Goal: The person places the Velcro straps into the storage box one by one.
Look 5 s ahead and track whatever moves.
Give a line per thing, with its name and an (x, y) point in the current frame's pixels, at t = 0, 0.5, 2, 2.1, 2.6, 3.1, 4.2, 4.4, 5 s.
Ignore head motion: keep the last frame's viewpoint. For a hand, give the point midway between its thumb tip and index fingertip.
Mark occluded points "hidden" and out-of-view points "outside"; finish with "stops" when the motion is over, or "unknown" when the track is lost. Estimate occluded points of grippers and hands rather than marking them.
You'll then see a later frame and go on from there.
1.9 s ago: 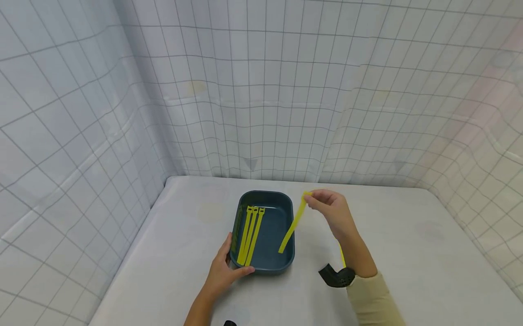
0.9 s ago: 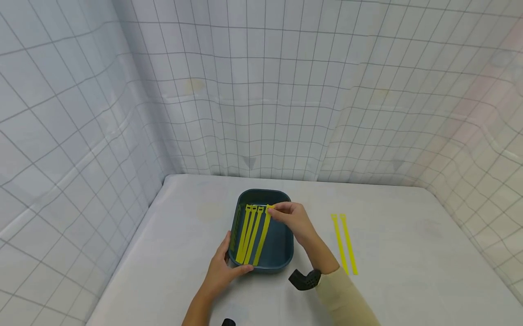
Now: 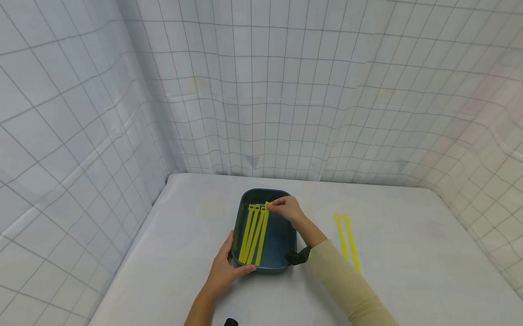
right hand: (260, 206) (259, 207) (264, 211) (263, 211) (265, 210) (265, 209) (288, 195) (294, 198) (309, 206)

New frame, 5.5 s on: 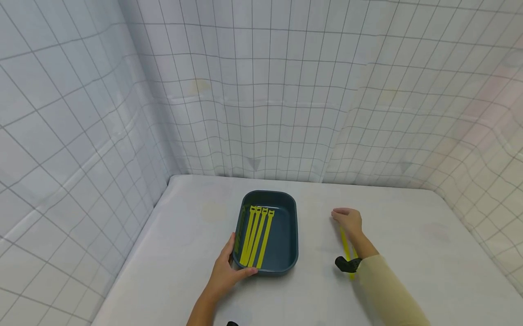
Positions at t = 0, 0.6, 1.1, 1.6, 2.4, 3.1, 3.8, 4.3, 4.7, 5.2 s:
yellow Velcro strap: (346, 247) (346, 247) (346, 247) (346, 247) (348, 246) (347, 246) (349, 248) (351, 249) (351, 250) (358, 256)
right hand: (325, 212) (335, 214) (333, 215) (331, 217) (332, 219) (335, 216) (338, 214) (340, 212) (343, 213) (348, 215)

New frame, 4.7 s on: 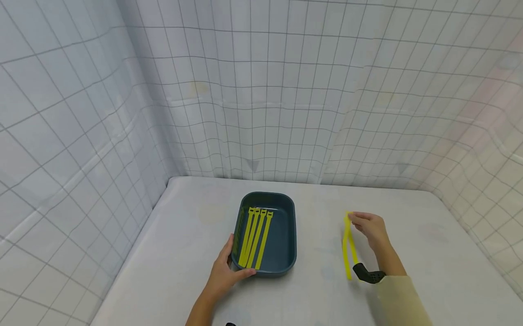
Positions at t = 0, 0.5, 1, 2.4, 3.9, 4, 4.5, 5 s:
yellow Velcro strap: (345, 246) (347, 246) (350, 246) (361, 247) (305, 218) (298, 220) (284, 234) (280, 237)
right hand: (341, 213) (346, 216) (353, 219) (366, 219) (311, 189) (303, 192) (286, 206) (280, 209)

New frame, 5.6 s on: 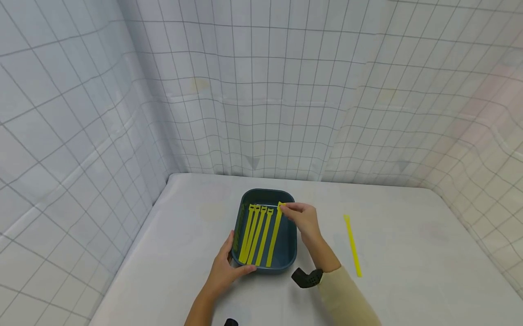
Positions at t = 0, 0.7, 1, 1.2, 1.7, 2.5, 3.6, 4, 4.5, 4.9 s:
right hand: (273, 205) (268, 202) (267, 201) (268, 202) (268, 204) (270, 206) (276, 206) (284, 200) (302, 207) (317, 208)

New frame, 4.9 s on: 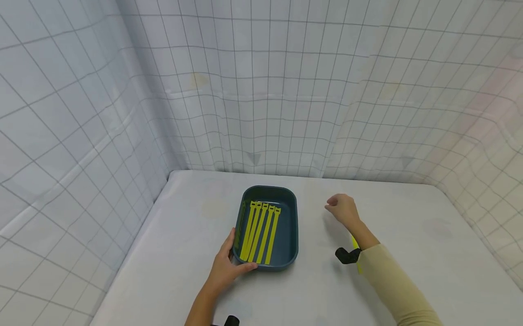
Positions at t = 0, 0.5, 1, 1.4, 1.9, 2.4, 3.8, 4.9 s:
yellow Velcro strap: (355, 244) (355, 244) (355, 244) (355, 244) (356, 240) (353, 241) (360, 241) (376, 246)
right hand: (319, 205) (340, 211) (342, 214) (340, 213) (341, 214) (341, 212) (355, 209) (377, 222)

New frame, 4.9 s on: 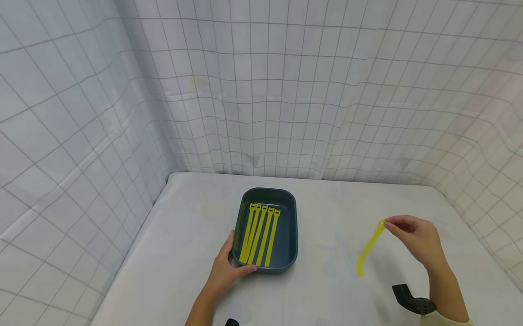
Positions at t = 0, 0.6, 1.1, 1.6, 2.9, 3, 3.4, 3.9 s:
yellow Velcro strap: (369, 246) (373, 251) (375, 252) (339, 213) (284, 237) (282, 236) stops
right hand: (376, 223) (383, 232) (386, 228) (354, 191) (289, 209) (286, 206) (280, 203) (277, 204)

